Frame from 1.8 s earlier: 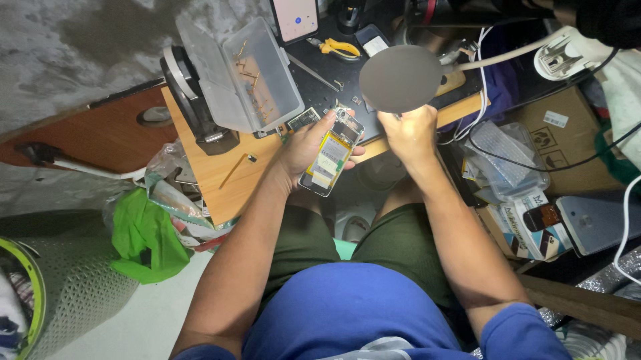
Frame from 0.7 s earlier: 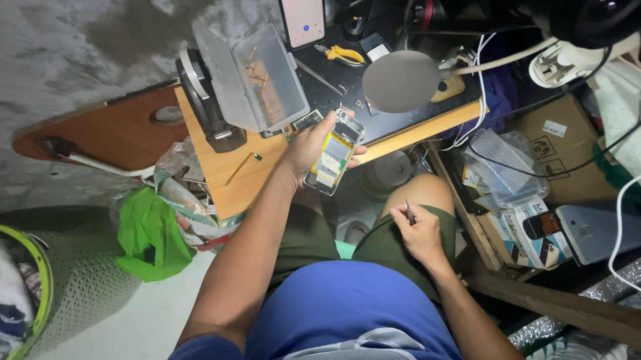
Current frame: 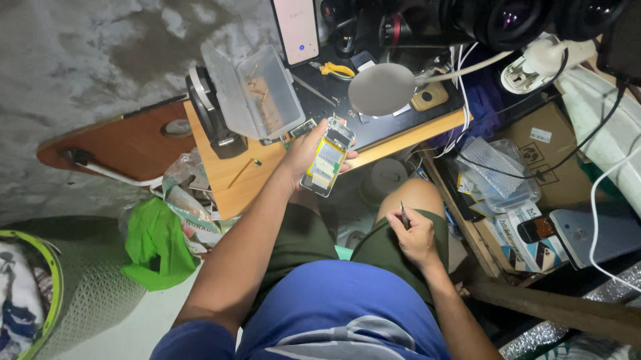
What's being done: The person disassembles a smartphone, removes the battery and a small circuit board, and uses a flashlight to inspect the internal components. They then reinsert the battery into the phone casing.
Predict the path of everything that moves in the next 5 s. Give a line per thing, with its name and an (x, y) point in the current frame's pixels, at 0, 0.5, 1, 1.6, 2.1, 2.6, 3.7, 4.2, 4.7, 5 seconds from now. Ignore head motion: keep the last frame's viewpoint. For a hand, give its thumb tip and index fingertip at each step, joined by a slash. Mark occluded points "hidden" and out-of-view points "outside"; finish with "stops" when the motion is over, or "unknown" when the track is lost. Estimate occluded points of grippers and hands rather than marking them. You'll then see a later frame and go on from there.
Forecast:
opened smartphone with exposed battery: (327, 159) (326, 156) (343, 155) (339, 151) (333, 154) stops
precision screwdriver with red cap: (405, 217) (404, 216) (385, 139) (381, 127) hidden hidden hidden (370, 125) (361, 121) (379, 123)
left hand: (323, 121)/(344, 123) (321, 120)/(342, 122) (339, 120)/(363, 120) (339, 112)/(367, 130) (332, 117)/(362, 130) stops
right hand: (391, 217)/(392, 216) (390, 219)/(390, 218) (369, 140)/(374, 125) (366, 126)/(364, 116) (359, 126)/(364, 126) (363, 134)/(364, 123) (369, 137)/(363, 120) (364, 127)/(365, 119) (365, 124)/(363, 113) (376, 124)/(376, 115)

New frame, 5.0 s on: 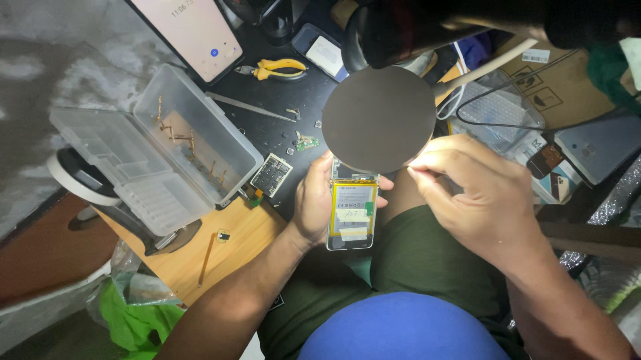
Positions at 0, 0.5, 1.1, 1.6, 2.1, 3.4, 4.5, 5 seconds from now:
precision screwdriver with red cap: (426, 170) hidden hidden hidden hidden (442, 157) (391, 200) (393, 207)
left hand: (326, 149)/(376, 155) (334, 154)/(380, 160) (328, 151)/(377, 159) (325, 152)/(374, 159) (327, 152)/(375, 158) (327, 150)/(379, 161) (352, 163)/(388, 181) (357, 160)/(395, 173)
right hand: (417, 168)/(419, 161) (409, 168)/(406, 156) (407, 169)/(398, 157) (405, 169)/(402, 161) (408, 166)/(407, 158) (437, 153)/(434, 144) (383, 134)/(384, 129) (356, 118)/(359, 108)

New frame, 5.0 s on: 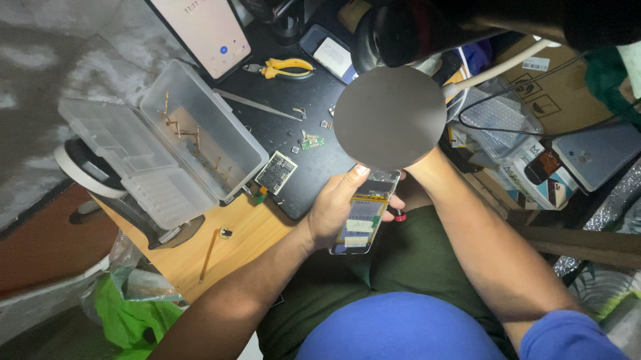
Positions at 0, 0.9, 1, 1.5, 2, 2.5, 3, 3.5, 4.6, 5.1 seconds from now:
opened smartphone with exposed battery: (365, 212) (356, 200) stops
precision screwdriver with red cap: (396, 207) (415, 160) (424, 155) (435, 178) (423, 174) (421, 172) (409, 168) (434, 164) (417, 167) (418, 167)
left hand: (362, 160)/(398, 174) (328, 139)/(380, 145) (326, 140)/(377, 143) (328, 143)/(376, 150) (330, 142)/(375, 146) (331, 145)/(376, 151) (333, 150)/(374, 152) (332, 149)/(373, 154) (326, 147)/(372, 155) (326, 148)/(369, 155)
right hand: (359, 119)/(363, 110) (412, 162)/(403, 155) (423, 160)/(410, 148) (433, 183)/(436, 168) (430, 181)/(429, 164) (429, 180)/(428, 163) (413, 163)/(413, 153) (422, 156)/(431, 151) (416, 173)/(413, 160) (412, 175)/(409, 161)

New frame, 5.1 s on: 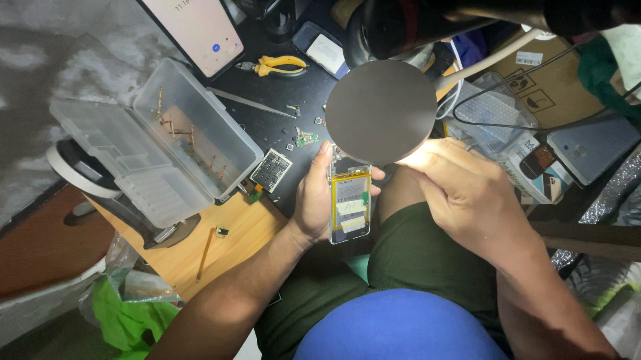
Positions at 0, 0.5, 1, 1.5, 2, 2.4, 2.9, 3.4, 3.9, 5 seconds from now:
opened smartphone with exposed battery: (351, 197) (351, 195) (356, 206) (356, 208) (360, 210) (358, 210) (356, 207) (355, 204) (357, 206) (354, 203)
precision screwdriver with red cap: (415, 163) (415, 162) (403, 165) (397, 203) (398, 212) (395, 211) (399, 203) (423, 167) (402, 184) (389, 182)
left hand: (323, 145)/(366, 152) (321, 144)/(368, 152) (337, 154)/(383, 163) (339, 158)/(386, 166) (355, 162)/(391, 180) (348, 158)/(390, 164) (340, 150)/(388, 162) (336, 147)/(385, 147) (337, 150)/(387, 150) (333, 149)/(371, 150)
right hand: (409, 171)/(405, 157) (422, 165)/(416, 152) (421, 168)/(411, 160) (402, 158)/(394, 162) (363, 135)/(366, 126) (370, 117)/(369, 108) (401, 198)/(389, 171) (427, 180)/(426, 167) (389, 186)/(390, 179) (377, 184)/(375, 177)

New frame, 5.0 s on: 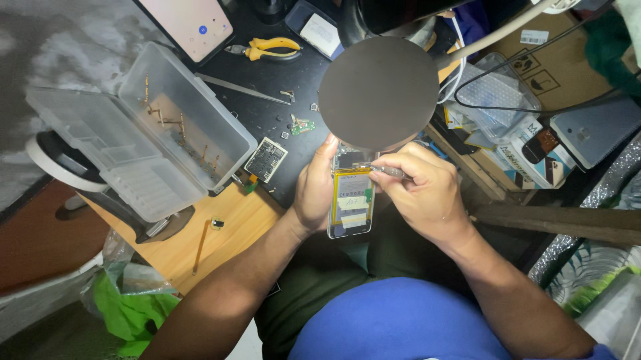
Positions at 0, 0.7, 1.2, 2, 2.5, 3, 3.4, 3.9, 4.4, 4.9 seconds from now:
opened smartphone with exposed battery: (352, 191) (351, 191) (352, 190) (353, 189) (359, 179) (365, 195) (372, 204) (370, 202) (365, 205) (359, 187)
precision screwdriver with red cap: (389, 170) (381, 175) (388, 169) (402, 173) (401, 174) (336, 153) (271, 133) (259, 126) (277, 141) (277, 141)
long silver tweezers: (242, 89) (242, 89) (242, 89) (242, 89) (242, 89) (242, 89) (242, 89) (242, 89) (242, 84) (305, 104)
left hand: (331, 136)/(370, 137) (328, 135)/(363, 127) (332, 138)/(368, 143) (361, 164)/(362, 133) (370, 156)/(385, 154) (383, 175)/(388, 167) (380, 178)/(385, 152) (381, 171)/(386, 162) (381, 166)/(389, 165) (371, 167)/(382, 166)
right hand: (376, 172)/(374, 164) (375, 176)/(371, 163) (367, 174)/(373, 168) (384, 174)/(391, 168) (379, 183)/(379, 184) (380, 153)/(376, 138) (297, 151)/(294, 135) (284, 139)/(282, 129) (263, 95)/(259, 85) (381, 202)/(393, 179)

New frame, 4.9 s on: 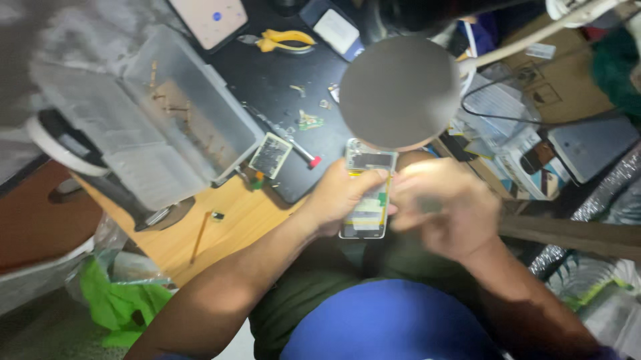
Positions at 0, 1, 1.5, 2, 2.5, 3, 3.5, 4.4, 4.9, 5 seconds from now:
long silver tweezers: (321, 102) (472, 163) (472, 166) (463, 154) (467, 155) (472, 169) (471, 172) (465, 155) (468, 164) (465, 158)
right hand: (394, 208)/(410, 186) (433, 157)/(453, 148) (431, 155)/(448, 147) (433, 151)/(443, 142) (439, 154)/(451, 143) (437, 162)/(455, 152) (431, 161)/(449, 151) (442, 153)/(442, 144) (436, 161)/(439, 152) (440, 157)/(440, 149)

